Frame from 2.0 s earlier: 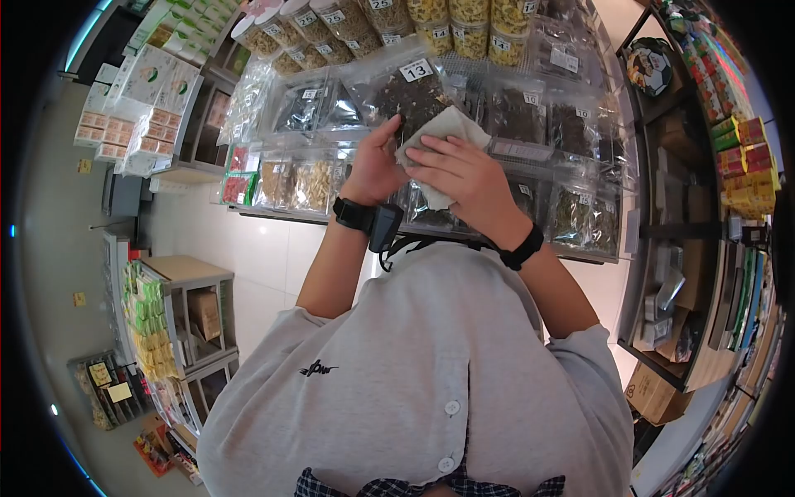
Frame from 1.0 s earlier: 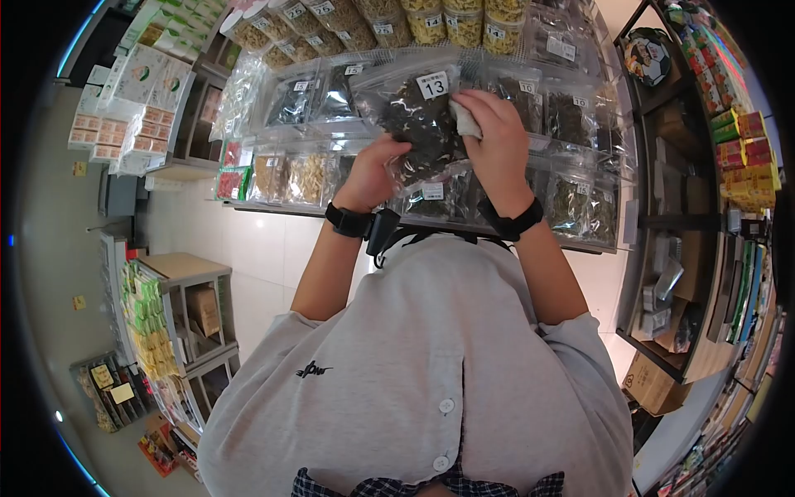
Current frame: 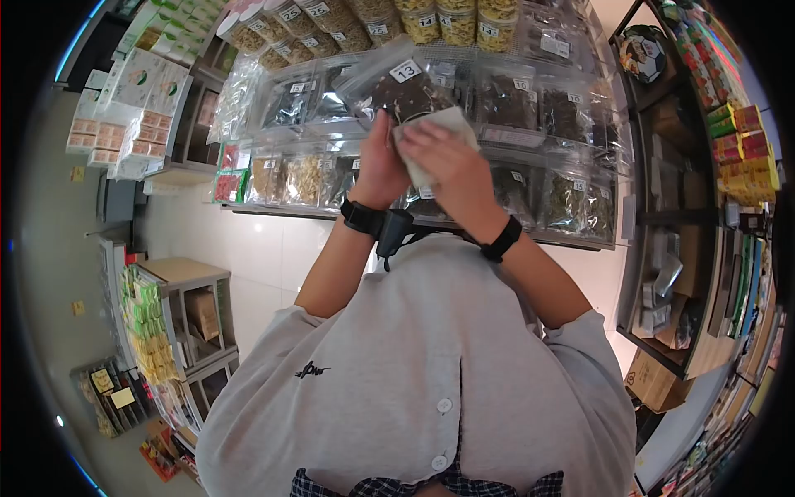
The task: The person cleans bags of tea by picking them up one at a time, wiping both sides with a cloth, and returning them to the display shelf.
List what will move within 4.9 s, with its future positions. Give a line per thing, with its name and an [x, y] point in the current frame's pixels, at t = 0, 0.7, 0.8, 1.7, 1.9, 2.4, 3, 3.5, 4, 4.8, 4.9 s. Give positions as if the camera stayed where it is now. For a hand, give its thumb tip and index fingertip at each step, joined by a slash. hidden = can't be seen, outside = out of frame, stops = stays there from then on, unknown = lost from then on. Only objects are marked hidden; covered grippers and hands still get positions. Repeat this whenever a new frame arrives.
clear bag of dark tea with pale flecks, sticker 13: [404, 99] [403, 114] [395, 114] [357, 135] [364, 127] [366, 139] [349, 138] [319, 153] [347, 148] [313, 129] [310, 129]
off-white cleaning cloth: [435, 142] [424, 126] [417, 129] [426, 160] [394, 96] [450, 111] [314, 123] [321, 108] [305, 126] [296, 151] [303, 150]
left hand: [380, 111]/[419, 105] [385, 106]/[396, 94] [390, 110]/[388, 97] [330, 107]/[351, 97] [334, 106]/[355, 91] [347, 115]/[366, 96] [330, 139]/[349, 118] [301, 135]/[322, 108] [278, 124]/[322, 113] [273, 120]/[300, 104] [267, 117]/[298, 101]
right hand: [431, 169]/[405, 142] [401, 141]/[415, 101] [399, 141]/[410, 103] [424, 131]/[422, 125] [385, 99]/[403, 78] [458, 109]/[462, 98] [329, 149]/[295, 119] [332, 135]/[307, 103] [302, 152]/[287, 130] [306, 176]/[283, 166] [320, 175]/[286, 163]

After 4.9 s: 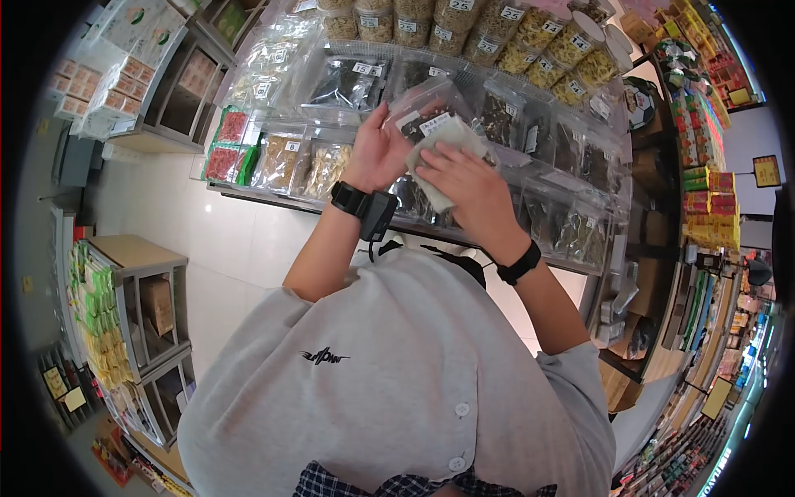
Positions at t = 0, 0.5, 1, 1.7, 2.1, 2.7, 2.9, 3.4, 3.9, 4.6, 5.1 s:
clear bag of dark tea with pale flecks, sticker 13: [439, 133] [437, 123] [444, 116] [454, 123] [465, 138] [426, 143] [444, 167] [452, 166] [441, 162] [435, 130] [425, 118]
off-white cleaning cloth: [446, 159] [438, 155] [457, 139] [481, 145] [492, 125] [448, 137] [459, 126] [473, 140] [477, 143] [475, 136] [468, 154]
left hand: [383, 98]/[428, 94] [388, 102]/[432, 106] [391, 101]/[431, 94] [424, 104]/[456, 106] [442, 120]/[468, 122] [402, 116]/[426, 102] [419, 124]/[444, 117] [414, 116]/[444, 104] [413, 116]/[442, 105] [400, 106]/[443, 97] [383, 97]/[432, 86]
right hand: [456, 191]/[423, 167] [441, 182]/[415, 159] [458, 172]/[432, 150] [476, 175]/[452, 140] [493, 158]/[475, 111] [452, 171]/[423, 135] [464, 154]/[449, 112] [476, 171]/[450, 136] [479, 178]/[463, 140] [470, 161]/[456, 130] [463, 190]/[444, 157]

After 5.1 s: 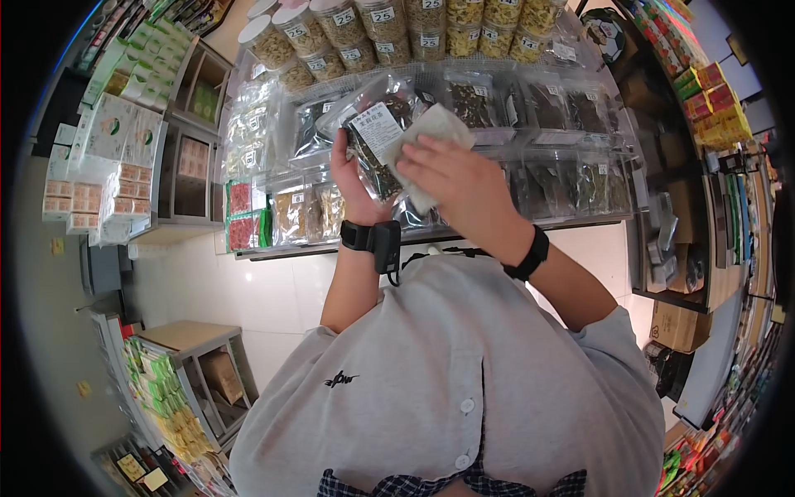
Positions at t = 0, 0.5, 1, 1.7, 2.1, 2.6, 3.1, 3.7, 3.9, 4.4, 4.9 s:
clear bag of dark tea with pale flecks, sticker 13: [383, 134] [379, 131] [395, 143] [412, 164] [397, 155] [389, 147] [383, 153] [433, 157] [452, 151] [494, 148] [481, 108]
off-white cleaning cloth: [429, 152] [442, 144] [455, 150] [448, 149] [428, 158] [461, 162] [429, 180] [465, 171] [486, 172] [514, 176] [502, 124]
left hand: [339, 131]/[377, 103] [335, 134]/[371, 110] [350, 139]/[389, 116] [404, 179]/[418, 135] [389, 165]/[403, 136] [361, 151]/[378, 132] [361, 157]/[377, 142] [437, 148]/[431, 125] [462, 149]/[455, 122] [477, 147]/[473, 127] [488, 119]/[486, 97]
right hand: [439, 186]/[406, 164] [448, 185]/[421, 168] [468, 177]/[436, 147] [462, 176]/[433, 143] [441, 190]/[408, 158] [464, 186]/[445, 163] [432, 212]/[409, 193] [450, 170]/[437, 153] [475, 170]/[461, 160] [521, 153]/[514, 148] [499, 99]/[493, 103]

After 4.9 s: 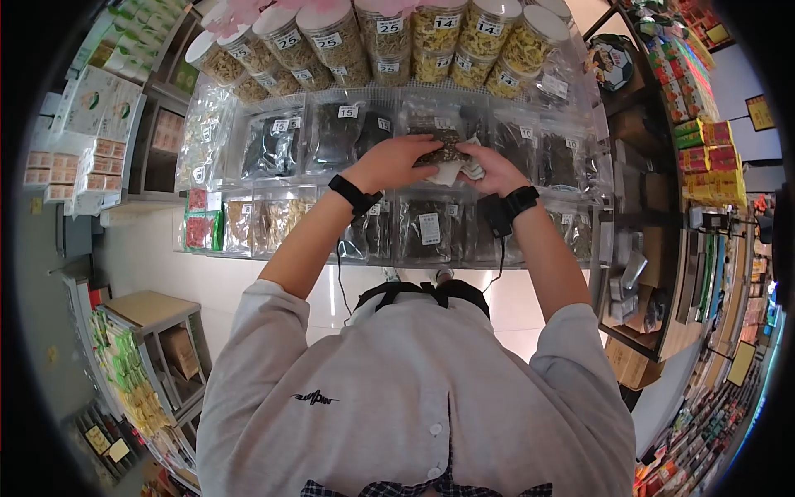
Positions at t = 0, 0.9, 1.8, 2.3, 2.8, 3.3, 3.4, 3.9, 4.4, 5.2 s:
off-white cleaning cloth: [455, 170] [445, 141] [444, 245] [444, 246] [471, 280] [556, 237] [563, 243] [576, 263] [558, 271] [493, 290]
clear bag of dark green tea, sticker 15: [430, 229] [430, 229] [429, 227] [431, 227] [439, 259] [522, 272] [537, 281] [542, 303] [523, 314] [485, 305]
left hand: [433, 172]/[439, 143] [425, 169]/[425, 160] [422, 232]/[405, 217] [419, 227]/[420, 218] [421, 240]/[433, 240] [515, 256]/[523, 226] [529, 265]/[539, 234] [527, 282]/[536, 245] [500, 291]/[516, 253] [447, 263]/[490, 249]
right hand: [457, 142]/[451, 144] [456, 152]/[445, 128] [443, 232]/[437, 231] [451, 231]/[448, 231] [474, 267]/[468, 259] [556, 249]/[561, 225] [552, 263]/[569, 235] [560, 284]/[571, 265] [547, 289]/[551, 275] [489, 316]/[473, 309]

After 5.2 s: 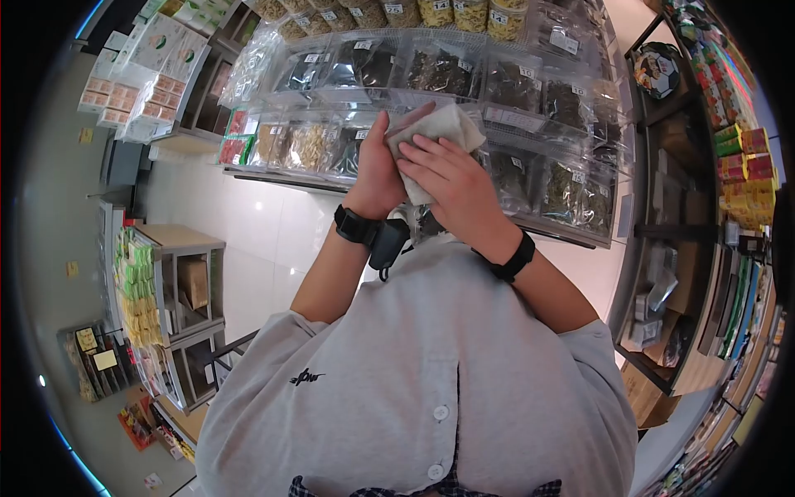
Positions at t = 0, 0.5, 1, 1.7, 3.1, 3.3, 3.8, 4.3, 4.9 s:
off-white cleaning cloth: [434, 147] [417, 122] [421, 133] [413, 104] [457, 135] [443, 148] [424, 145] [426, 115] [433, 98]
clear bag of dark green tea, sticker 15: [425, 164] [416, 126] [406, 110] [398, 96] [393, 106] [394, 106] [394, 117] [406, 134] [423, 157]
left hand: [384, 108]/[435, 111] [365, 104]/[406, 99] [351, 94]/[383, 77] [349, 101]/[397, 91] [353, 105]/[385, 89] [350, 111]/[391, 94] [361, 128]/[390, 114] [381, 132]/[406, 118] [382, 127]/[408, 113]
right hand: [433, 184]/[407, 159] [412, 160]/[386, 136] [418, 165]/[394, 147] [402, 145]/[380, 109] [462, 168]/[442, 134] [446, 187]/[416, 156] [432, 175]/[397, 154] [433, 156]/[401, 129] [444, 133]/[414, 98]

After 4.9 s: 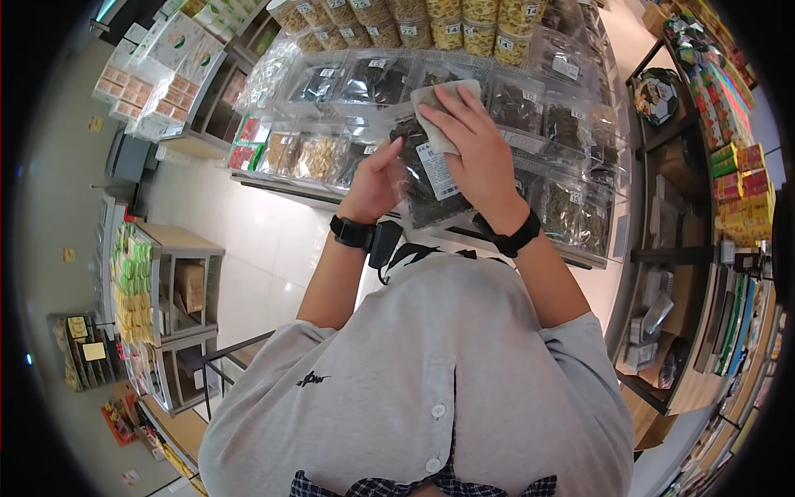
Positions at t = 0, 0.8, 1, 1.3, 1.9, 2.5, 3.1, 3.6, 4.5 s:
off-white cleaning cloth: [445, 112] [443, 123] [449, 147] [450, 134] [461, 133] [426, 161] [426, 126] [452, 140] [449, 122]
clear bag of dark green tea, sticker 15: [431, 168] [431, 179] [414, 163] [413, 148] [393, 131] [384, 127] [405, 128] [427, 145] [412, 148]
left hand: [396, 137]/[419, 126] [391, 143]/[411, 126] [365, 136]/[397, 109] [349, 122]/[391, 111] [353, 122]/[389, 107] [349, 122]/[380, 106] [373, 117]/[425, 114] [418, 133]/[416, 121] [405, 162]/[403, 131]
right hand: [452, 145]/[428, 110] [454, 158]/[428, 127] [468, 182]/[438, 150] [454, 166]/[437, 122] [466, 157]/[448, 131] [434, 199]/[409, 179] [415, 155]/[417, 106] [435, 157]/[441, 115] [459, 148]/[434, 114]

